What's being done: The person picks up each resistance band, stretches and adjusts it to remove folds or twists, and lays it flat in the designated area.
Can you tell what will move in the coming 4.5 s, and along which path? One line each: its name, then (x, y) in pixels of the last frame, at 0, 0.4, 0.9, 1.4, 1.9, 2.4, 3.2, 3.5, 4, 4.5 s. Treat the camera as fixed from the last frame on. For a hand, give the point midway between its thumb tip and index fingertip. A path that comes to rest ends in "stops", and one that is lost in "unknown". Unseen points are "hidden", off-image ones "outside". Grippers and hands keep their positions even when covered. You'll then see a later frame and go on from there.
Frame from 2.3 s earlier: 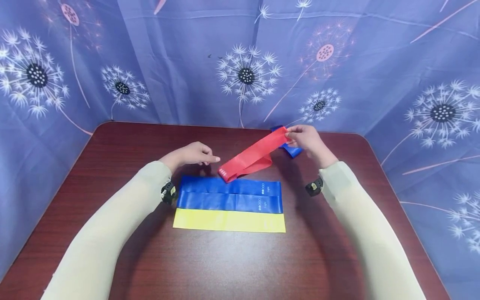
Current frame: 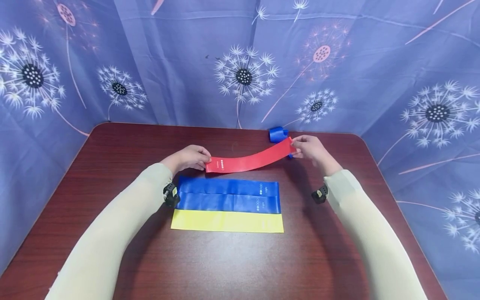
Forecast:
red resistance band: (251, 162) (243, 163) (234, 165) (229, 171) stops
left hand: (213, 160) (203, 154) (192, 153) (188, 161) (188, 164) (188, 165) (187, 164) (186, 161) (185, 156) (188, 151)
right hand: (294, 143) (290, 153) (283, 165) (279, 172) (279, 174) (279, 173) (279, 172) (281, 168) (283, 159) (285, 152)

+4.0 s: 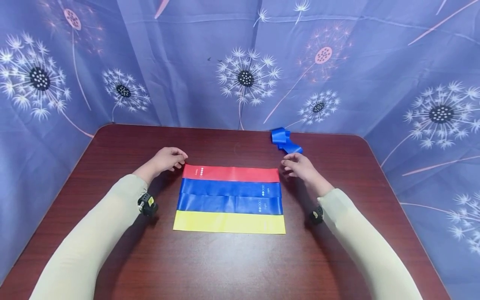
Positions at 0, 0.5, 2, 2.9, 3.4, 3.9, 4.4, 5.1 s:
blue resistance band: (286, 142) (286, 142) (282, 141) (278, 139) (275, 139) (272, 141) (267, 148) (260, 149)
left hand: (188, 157) (190, 152) (218, 149) (227, 145) (230, 146) (236, 145) (246, 146) (248, 146)
right hand: (285, 160) (287, 153) (288, 139) (282, 140) (280, 138) (276, 140) (269, 139) (260, 139)

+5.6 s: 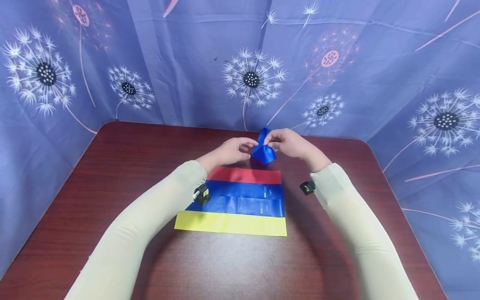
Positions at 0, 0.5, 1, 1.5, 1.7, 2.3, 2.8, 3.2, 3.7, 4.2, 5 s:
blue resistance band: (263, 151) (266, 150) (262, 150) (256, 151) (249, 154) (235, 157) (231, 157) (232, 156) (233, 149) stops
left hand: (256, 151) (264, 147) (259, 141) (244, 141) (232, 144) (204, 144) (195, 145) stops
right hand: (270, 145) (272, 139) (258, 133) (252, 130) (261, 129) (278, 139) (271, 155) (271, 153) (279, 147) (280, 152) (282, 152)

